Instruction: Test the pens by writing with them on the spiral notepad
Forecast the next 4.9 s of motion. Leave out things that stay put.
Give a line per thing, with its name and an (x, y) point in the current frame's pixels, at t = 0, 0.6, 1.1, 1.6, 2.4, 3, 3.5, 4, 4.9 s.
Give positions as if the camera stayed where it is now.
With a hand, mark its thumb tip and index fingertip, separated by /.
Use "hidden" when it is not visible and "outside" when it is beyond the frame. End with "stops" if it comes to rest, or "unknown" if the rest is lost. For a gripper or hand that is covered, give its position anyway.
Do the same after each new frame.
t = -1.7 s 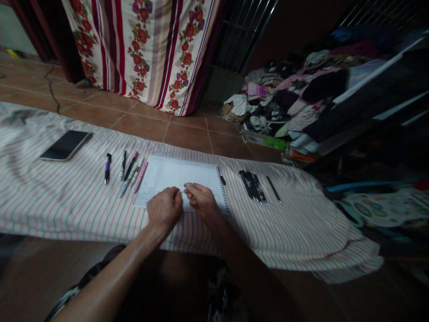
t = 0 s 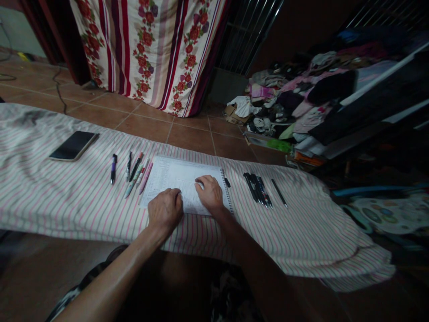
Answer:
right hand: (197, 184)/(195, 182) (198, 188)/(196, 181) (184, 195)/(181, 192) (188, 190)/(188, 191) (222, 188)/(221, 185) (233, 185)/(232, 184) (234, 186)/(231, 184) (234, 186)/(231, 183) (228, 183)/(224, 179)

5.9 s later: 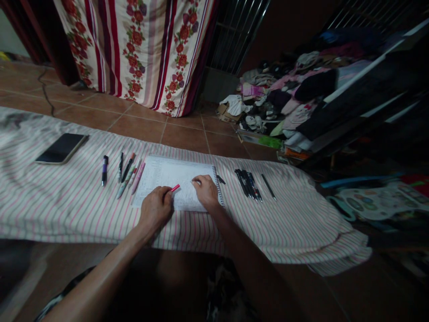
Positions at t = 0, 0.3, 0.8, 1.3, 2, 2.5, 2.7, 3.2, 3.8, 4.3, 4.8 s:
thin pen ink refill: (189, 181) (187, 177) (194, 187) (193, 186) (192, 187) (189, 191) (189, 191) (190, 190) (193, 189) (196, 185) (197, 185)
right hand: (195, 182)/(193, 182) (196, 181)/(195, 180) (208, 182)/(206, 180) (209, 184)/(205, 184) (209, 185)/(203, 185) (201, 187)/(195, 184) (198, 187)/(193, 183) (198, 189)/(194, 189) (195, 186)/(195, 185) stops

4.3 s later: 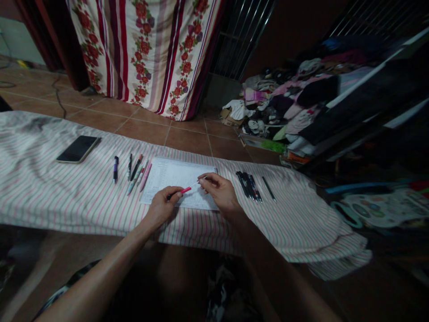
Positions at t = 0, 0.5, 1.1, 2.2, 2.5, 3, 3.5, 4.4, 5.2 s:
left hand: (182, 193)/(185, 191) (182, 194)/(184, 191) (183, 194)/(186, 191) (185, 194)/(186, 191) (185, 194)/(186, 191) (185, 192)/(186, 191) (185, 192)/(187, 191) (186, 194)/(188, 192) (189, 198)/(192, 195)

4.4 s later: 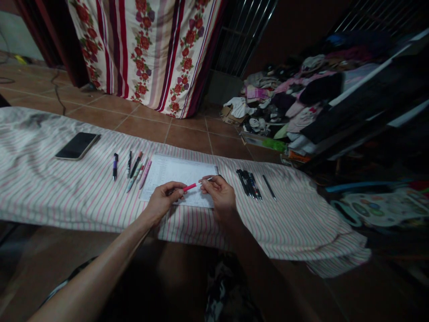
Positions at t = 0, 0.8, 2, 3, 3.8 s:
thin pen ink refill: (204, 182) (201, 185) (194, 178) (202, 179) (203, 182)
left hand: (186, 191)/(188, 189) (190, 196)/(193, 193) (189, 190)/(190, 191) (198, 192)/(197, 193) (196, 195)/(196, 197)
right hand: (203, 180)/(204, 180) (200, 184)/(201, 183) (232, 182)/(229, 179) (229, 180)/(227, 177) (224, 180)/(225, 176)

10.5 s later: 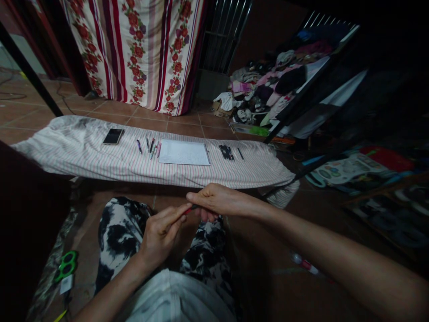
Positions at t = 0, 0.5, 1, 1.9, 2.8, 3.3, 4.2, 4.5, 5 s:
pink pen barrel: (181, 206) (178, 208) (182, 213) (183, 217) (177, 214) (178, 215) (181, 218) (171, 226) hidden
black pen grip with metal tip: (194, 207) (187, 198) (192, 200) (195, 205) (186, 203) (188, 208) (193, 206) (191, 207) (186, 206)
left hand: (183, 218)/(193, 205) (180, 213)/(182, 201) (186, 217)/(187, 203) (188, 220)/(190, 210) (183, 210)/(186, 207) (187, 214)/(191, 212) (186, 219)/(187, 207) stops
right hand: (186, 196)/(201, 219) (191, 202)/(183, 192) (187, 204)/(192, 205) (183, 201)/(205, 213) (187, 204)/(191, 206) (189, 206)/(187, 201) (186, 202)/(196, 208) (184, 203)/(193, 210) (188, 207)/(183, 201)

